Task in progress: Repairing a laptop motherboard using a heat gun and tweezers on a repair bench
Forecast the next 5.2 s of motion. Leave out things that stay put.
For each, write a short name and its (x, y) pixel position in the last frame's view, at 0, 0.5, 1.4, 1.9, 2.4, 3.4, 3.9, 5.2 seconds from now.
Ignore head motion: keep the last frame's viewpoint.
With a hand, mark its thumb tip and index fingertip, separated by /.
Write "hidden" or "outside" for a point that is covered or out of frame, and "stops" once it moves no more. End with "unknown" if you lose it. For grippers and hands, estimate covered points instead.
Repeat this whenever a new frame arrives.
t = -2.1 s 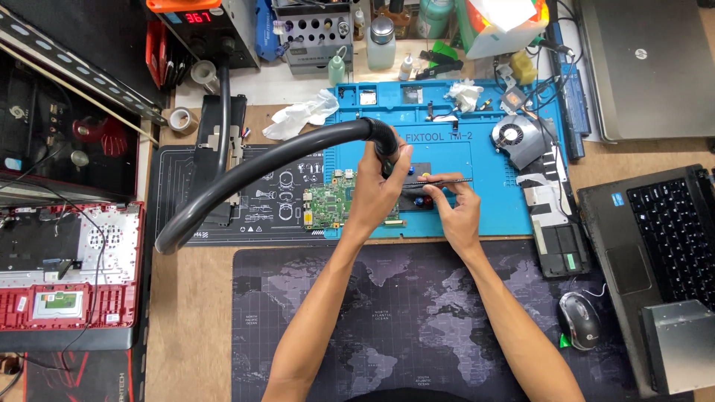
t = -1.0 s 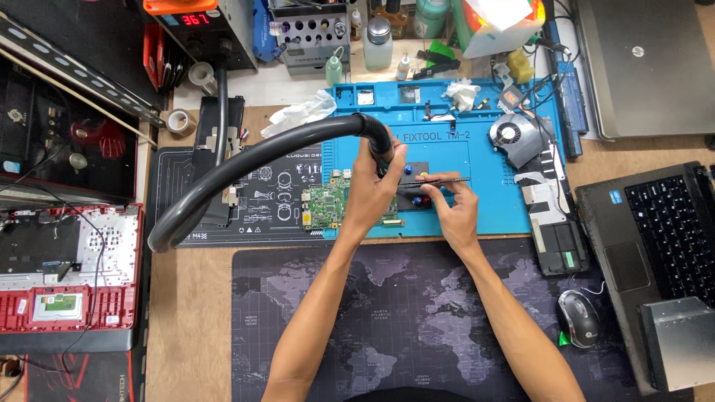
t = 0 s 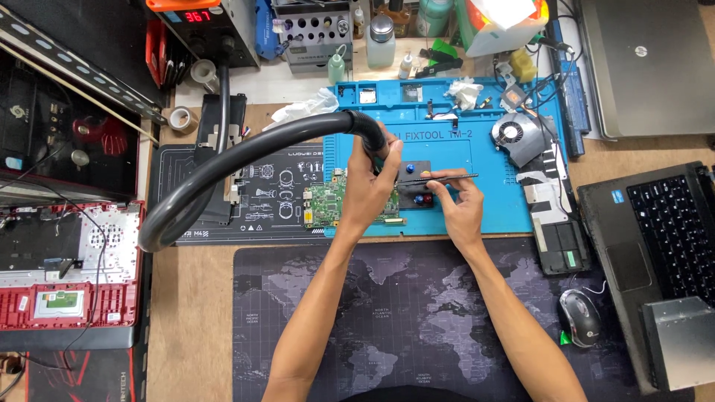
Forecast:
black hot air gun with hose: (374, 142) (346, 137) (369, 141) (371, 143) (371, 141) (375, 143) (374, 142) (368, 141)
metal tweezers: (440, 179) (473, 140) (461, 121) (447, 168) (444, 171) (434, 176) stops
left hand: (397, 146)/(394, 144) (375, 137)/(372, 132) (394, 143)/(390, 140) (396, 144)/(392, 146) (395, 145)/(392, 144) (400, 146)/(397, 143) (398, 147)/(395, 144) (392, 143)/(389, 142)
right hand: (428, 182)/(428, 177) (454, 141)/(454, 137) (452, 123)/(451, 115) (431, 170)/(433, 164) (430, 173)/(431, 168) (420, 178)/(421, 174) stops

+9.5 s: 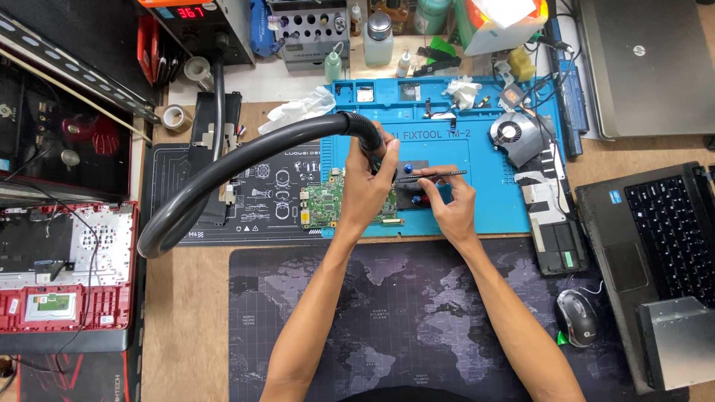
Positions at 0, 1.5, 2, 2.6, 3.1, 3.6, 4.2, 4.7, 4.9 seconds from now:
black hot air gun with hose: (370, 140) (370, 140) (370, 141) (367, 140) (366, 140) (368, 141) (366, 140) (360, 140) (350, 139)
metal tweezers: (432, 175) (432, 176) (431, 176) (434, 175) (431, 178) (432, 178) (431, 177) (439, 173) (454, 163)
left hand: (395, 147)/(392, 146) (395, 147)/(392, 147) (395, 146)/(392, 145) (392, 144)/(389, 140) (394, 145)/(389, 142) (394, 146)/(391, 144) (392, 144)/(388, 144) (386, 142)/(383, 140) (381, 140)/(376, 136)
right hand: (419, 177)/(419, 174) (419, 178)/(419, 175) (419, 178)/(419, 175) (422, 176)/(422, 173) (419, 179)/(419, 175) (418, 178)/(419, 175) (419, 178)/(418, 175) (426, 175)/(426, 171) (441, 163)/(440, 159)

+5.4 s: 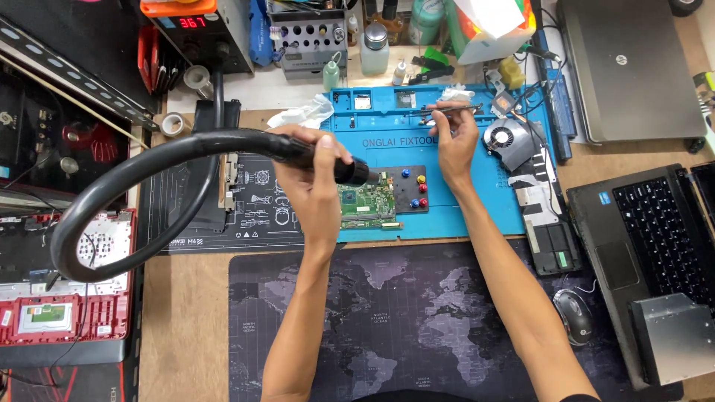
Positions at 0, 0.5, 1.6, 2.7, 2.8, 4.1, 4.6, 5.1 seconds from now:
black hot air gun with hose: (313, 159) (299, 160) (354, 205) (214, 240) (214, 237) (128, 74) (145, 49) (145, 41)
metal tweezers: (449, 109) (447, 109) (464, 185) stops
left hand: (327, 135)/(316, 138) (292, 132)/(279, 139) (340, 230)/(335, 189) (187, 314)/(161, 290) (181, 319)/(156, 293) (139, 114)/(147, 117) (154, 70)/(144, 67) (267, 151)/(261, 136)
right hand: (436, 110)/(436, 104) (438, 109)/(438, 102) (362, 253)/(333, 241) (200, 318)/(181, 298) (185, 332)/(164, 305) (271, 313)/(250, 289) (265, 301)/(245, 275) (291, 295)/(281, 274)

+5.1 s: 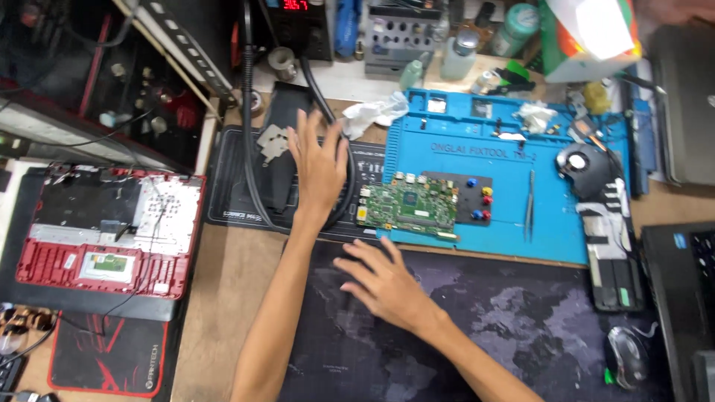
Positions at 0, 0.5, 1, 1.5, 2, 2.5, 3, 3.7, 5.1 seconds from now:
metal tweezers: (530, 203) (530, 203) (523, 196) (525, 193) (501, 106) (434, 49) (431, 32) hidden hidden
left hand: (340, 138)/(338, 123) (346, 177)/(365, 160) (366, 167)/(381, 160) (366, 168)/(379, 161) (364, 166)/(377, 160) (365, 166)/(376, 159) (365, 165)/(376, 159) (374, 167)/(384, 162) (406, 203)/(397, 177)
right hand: (345, 285)/(338, 263) (523, 215)/(526, 204) (539, 213)/(532, 201) (529, 205)/(521, 193) (486, 123)/(486, 109) (429, 51)/(433, 38) (420, 41)/(438, 21) (526, 122)/(530, 109) (474, 231)/(494, 181)

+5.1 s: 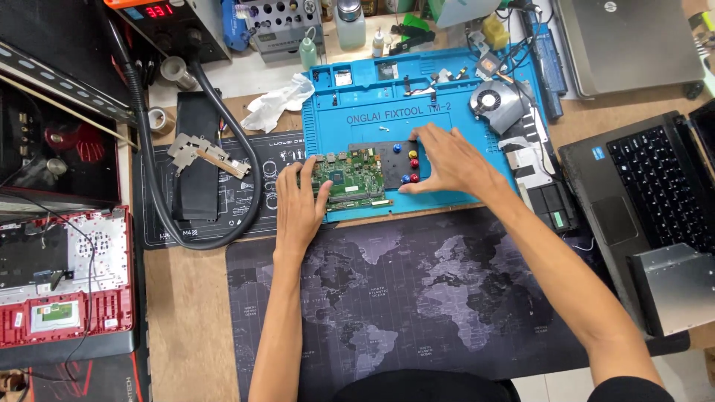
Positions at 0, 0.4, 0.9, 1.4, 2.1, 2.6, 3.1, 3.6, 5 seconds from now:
black board holder plate with colored knobs: (394, 164) (426, 150) (438, 143) stops
small crumpled white tissue: hidden (462, 164) (465, 166) (422, 178) (413, 183) (380, 172) (380, 168) (382, 171) (381, 158)
left hand: (329, 182)/(314, 159) (329, 182)/(314, 159) (332, 181)/(317, 162) (330, 182)/(316, 166) (364, 192)/(336, 164) (373, 202)/(335, 161) stops
right hand: (403, 193)/(412, 140) (433, 180)/(466, 144) (453, 171)/(463, 146) (407, 183)/(409, 163) (414, 187)/(404, 178) (381, 177)/(377, 177) (382, 171)/(377, 167) (384, 176)/(378, 171) (382, 164)/(379, 161)

